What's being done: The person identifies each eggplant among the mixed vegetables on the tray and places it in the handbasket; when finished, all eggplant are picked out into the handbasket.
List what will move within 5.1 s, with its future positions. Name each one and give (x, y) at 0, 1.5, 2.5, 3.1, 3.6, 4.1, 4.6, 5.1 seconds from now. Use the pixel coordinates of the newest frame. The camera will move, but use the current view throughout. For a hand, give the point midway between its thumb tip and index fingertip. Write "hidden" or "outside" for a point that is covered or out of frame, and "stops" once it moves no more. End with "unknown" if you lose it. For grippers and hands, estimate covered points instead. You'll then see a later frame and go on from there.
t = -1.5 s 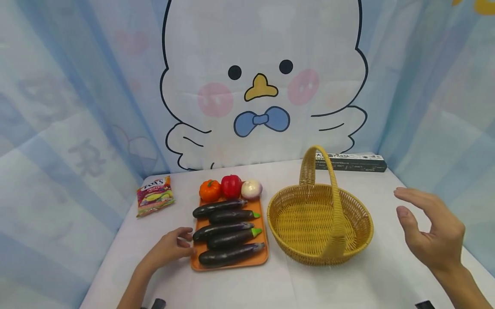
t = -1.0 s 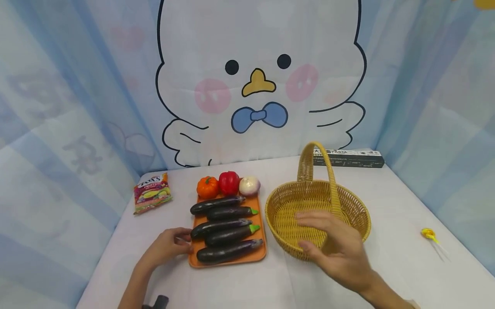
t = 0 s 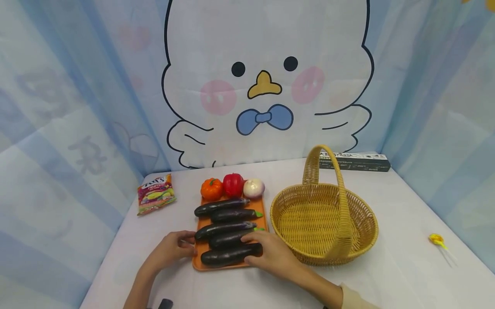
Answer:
long eggplant with purple stem: (232, 255) (232, 256) (233, 258) (234, 257) (234, 257) (243, 261) (273, 267) (325, 259)
right hand: (244, 249) (246, 251) (246, 256) (247, 256) (250, 257) (261, 259) (295, 262) (350, 254)

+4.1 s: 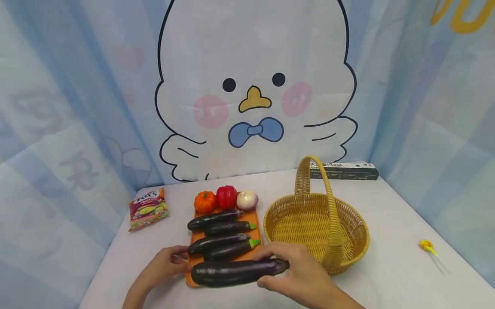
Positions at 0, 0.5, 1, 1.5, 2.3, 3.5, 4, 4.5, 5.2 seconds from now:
long eggplant with purple stem: (237, 272) (266, 277) (318, 266) (380, 246) (418, 213) (343, 194) (315, 198) (304, 200) (302, 208)
right hand: (255, 268) (287, 269) (340, 259) (402, 243) (441, 213) (358, 193) (331, 194) (319, 196) (316, 203)

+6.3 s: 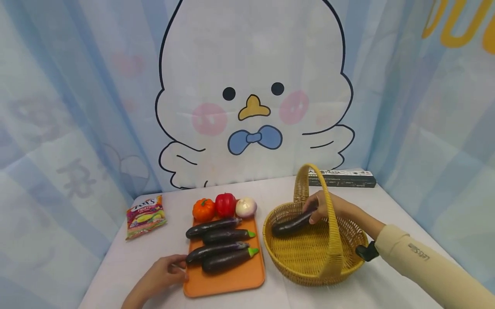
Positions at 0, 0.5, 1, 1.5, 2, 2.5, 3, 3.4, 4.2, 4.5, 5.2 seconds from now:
right hand: (308, 216) (308, 220) (308, 223) (307, 223) (307, 223) (306, 205) (333, 172) (360, 181) (249, 261) (233, 262) (229, 258)

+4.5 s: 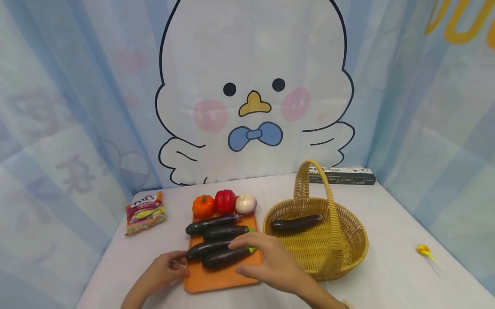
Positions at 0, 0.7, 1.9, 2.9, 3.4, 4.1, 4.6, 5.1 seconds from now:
plump eggplant with green stem: (228, 257) (227, 257) (228, 258) (222, 262) (220, 262) (219, 262) (216, 260) (213, 256)

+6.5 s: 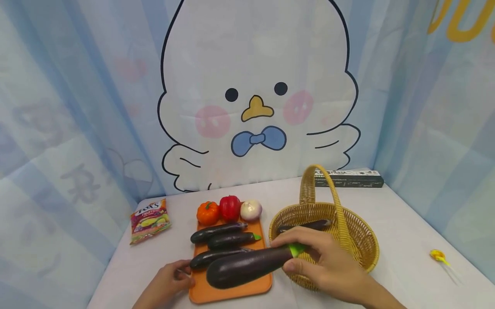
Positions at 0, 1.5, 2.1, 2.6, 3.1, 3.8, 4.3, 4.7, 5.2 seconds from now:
plump eggplant with green stem: (252, 265) (383, 215) (406, 200) (383, 203) (338, 207) (310, 211) (307, 210) (304, 211) (305, 215)
right hand: (279, 251) (412, 211) (431, 199) (400, 203) (355, 203) (324, 206) (320, 204) (317, 205) (318, 208)

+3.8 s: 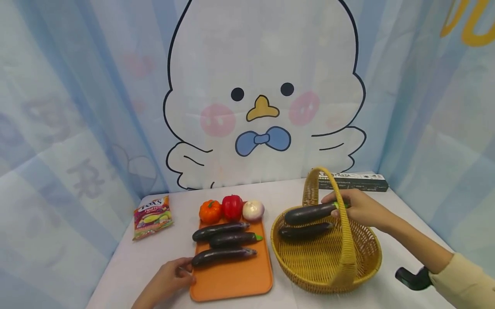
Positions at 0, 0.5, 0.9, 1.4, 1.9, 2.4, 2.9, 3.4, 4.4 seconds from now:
plump eggplant with green stem: (312, 213) (310, 212) (307, 213) (307, 218) (307, 219) (305, 222) (302, 227) stops
right hand: (327, 208) (323, 207) (320, 208) (321, 210) (319, 213) (317, 216) (315, 219) (315, 221) (315, 223)

